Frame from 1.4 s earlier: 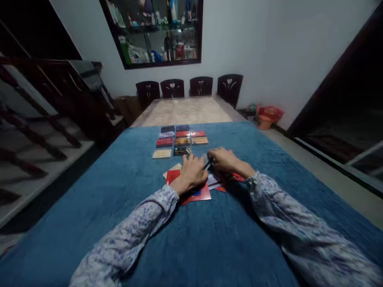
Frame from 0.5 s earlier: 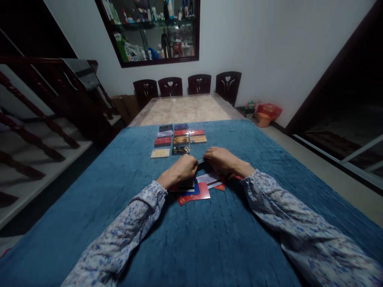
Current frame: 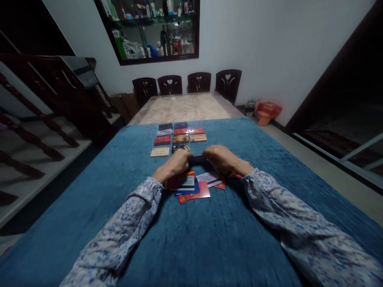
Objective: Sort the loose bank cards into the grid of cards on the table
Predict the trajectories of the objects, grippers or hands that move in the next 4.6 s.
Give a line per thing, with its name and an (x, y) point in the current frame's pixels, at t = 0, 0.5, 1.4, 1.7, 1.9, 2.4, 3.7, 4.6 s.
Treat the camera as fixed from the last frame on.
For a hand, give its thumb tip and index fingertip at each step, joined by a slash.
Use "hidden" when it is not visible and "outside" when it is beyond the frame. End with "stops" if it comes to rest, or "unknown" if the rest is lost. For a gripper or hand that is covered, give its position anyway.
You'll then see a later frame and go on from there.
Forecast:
silver-gray bank card: (197, 159) (196, 158) (196, 157) (196, 156) (196, 156) (188, 152) (163, 132) (163, 131)
left hand: (185, 160)/(193, 164) (184, 158)/(193, 154) (184, 162)/(191, 153) (184, 160)/(192, 153) (185, 162)/(192, 152) (180, 159)/(183, 149) (161, 140)/(161, 137) (160, 138)/(160, 137)
right hand: (208, 157)/(204, 159) (207, 156)/(201, 152) (206, 159)/(201, 153) (205, 158)/(201, 152) (205, 157)/(201, 151) (200, 156)/(195, 148) (173, 134)/(172, 132) (174, 134)/(171, 133)

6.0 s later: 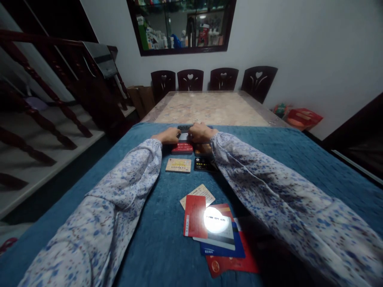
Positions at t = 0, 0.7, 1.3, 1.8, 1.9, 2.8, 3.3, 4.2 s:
red bank card: (196, 216) (196, 216) (196, 216) (196, 216) (196, 216) (187, 215) (195, 197) (201, 198)
silver-gray card with black stripe: (220, 230) (220, 230) (220, 230) (220, 230) (220, 230) hidden hidden (211, 214)
left hand: (175, 142)/(180, 140) (175, 140)/(176, 138) (172, 152)/(175, 151) (178, 174)/(181, 174) (179, 178)/(183, 177) (178, 197)/(194, 198) (186, 195)/(191, 198) (191, 203)/(198, 192)
right hand: (194, 139)/(190, 137) (196, 139)/(192, 137) (198, 151)/(194, 151) (201, 180)/(194, 177) (200, 185)/(194, 181) (178, 224)/(194, 201) (202, 209)/(200, 194) (210, 210)/(209, 196)

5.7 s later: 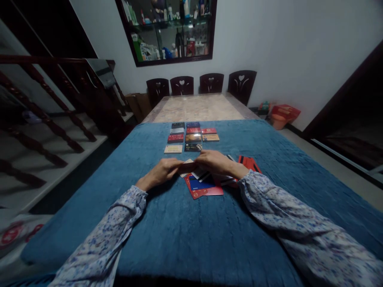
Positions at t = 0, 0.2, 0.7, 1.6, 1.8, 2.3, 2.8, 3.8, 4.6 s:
red bank card: (188, 167) (187, 166) (187, 163) (187, 161) (187, 160) (188, 157) (195, 152) (209, 132) (208, 130)
left hand: (179, 168)/(186, 166) (178, 167)/(185, 163) (179, 165)/(186, 159) (177, 166)/(183, 159) (176, 165)/(183, 158) (181, 163)/(185, 153) (187, 160)/(189, 147) (200, 137)/(203, 132) (201, 133)/(203, 133)
right hand: (197, 163)/(196, 166) (198, 162)/(193, 164) (199, 162)/(191, 157) (197, 161)/(190, 154) (196, 159)/(191, 154) (198, 157)/(192, 150) (205, 155)/(195, 146) (216, 135)/(211, 131) (216, 132)/(212, 131)

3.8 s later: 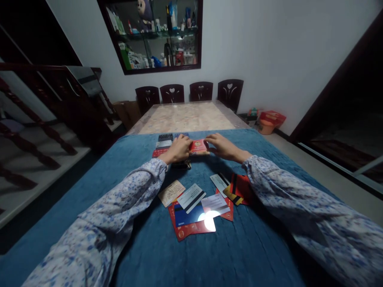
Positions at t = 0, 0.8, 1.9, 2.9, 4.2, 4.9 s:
right hand: (207, 149)/(202, 145) (207, 144)/(203, 142) (206, 145)/(203, 143) (221, 148)/(217, 150) (202, 192)/(193, 186) (203, 195)/(190, 189)

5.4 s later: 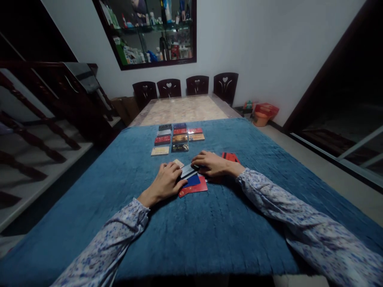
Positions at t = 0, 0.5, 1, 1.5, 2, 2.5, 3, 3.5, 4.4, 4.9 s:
silver-gray card with black stripe: (188, 171) (189, 171) (189, 171) (187, 168) (187, 164) (187, 164) (187, 163) (185, 160) (173, 148) (166, 137)
left hand: (186, 181)/(183, 177) (184, 179)/(184, 176) (182, 173)/(184, 176) (177, 169)/(183, 167) (175, 169)/(182, 163) (175, 170)/(181, 160) (176, 171)/(181, 158) (176, 168)/(178, 154) (166, 155)/(169, 144) (159, 145)/(162, 139)
right hand: (199, 171)/(190, 169) (198, 171)/(191, 169) (197, 166)/(193, 167) (197, 160)/(193, 163) (197, 162)/(190, 158) (197, 166)/(188, 157) (195, 164)/(189, 155) (197, 163)/(187, 151) (183, 151)/(175, 143) (175, 142)/(172, 138)

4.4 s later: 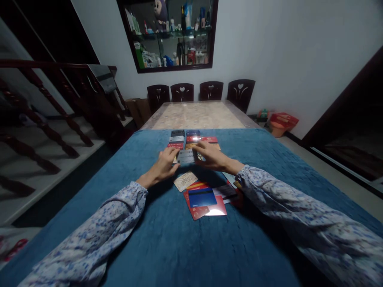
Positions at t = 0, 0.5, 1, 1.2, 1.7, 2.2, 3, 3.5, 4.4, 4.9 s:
silver-gray card with black stripe: (186, 157) (179, 143) (176, 138) stops
left hand: (178, 164)/(182, 152) (171, 151)/(175, 145) (171, 144)/(172, 139) (171, 143)/(172, 140) (171, 144)/(173, 141) (171, 144)/(173, 143) (171, 144)/(172, 143) (170, 144)/(173, 142) (170, 144)/(171, 146) (168, 157)/(171, 157)
right hand: (196, 161)/(189, 152) (188, 150)/(185, 145) (184, 142)/(183, 139) (184, 141)/(183, 139) (184, 141)/(183, 140) (184, 142)/(183, 141) (185, 141)/(181, 140) (183, 141)/(182, 140) (187, 140)/(186, 142) (192, 149)/(192, 151)

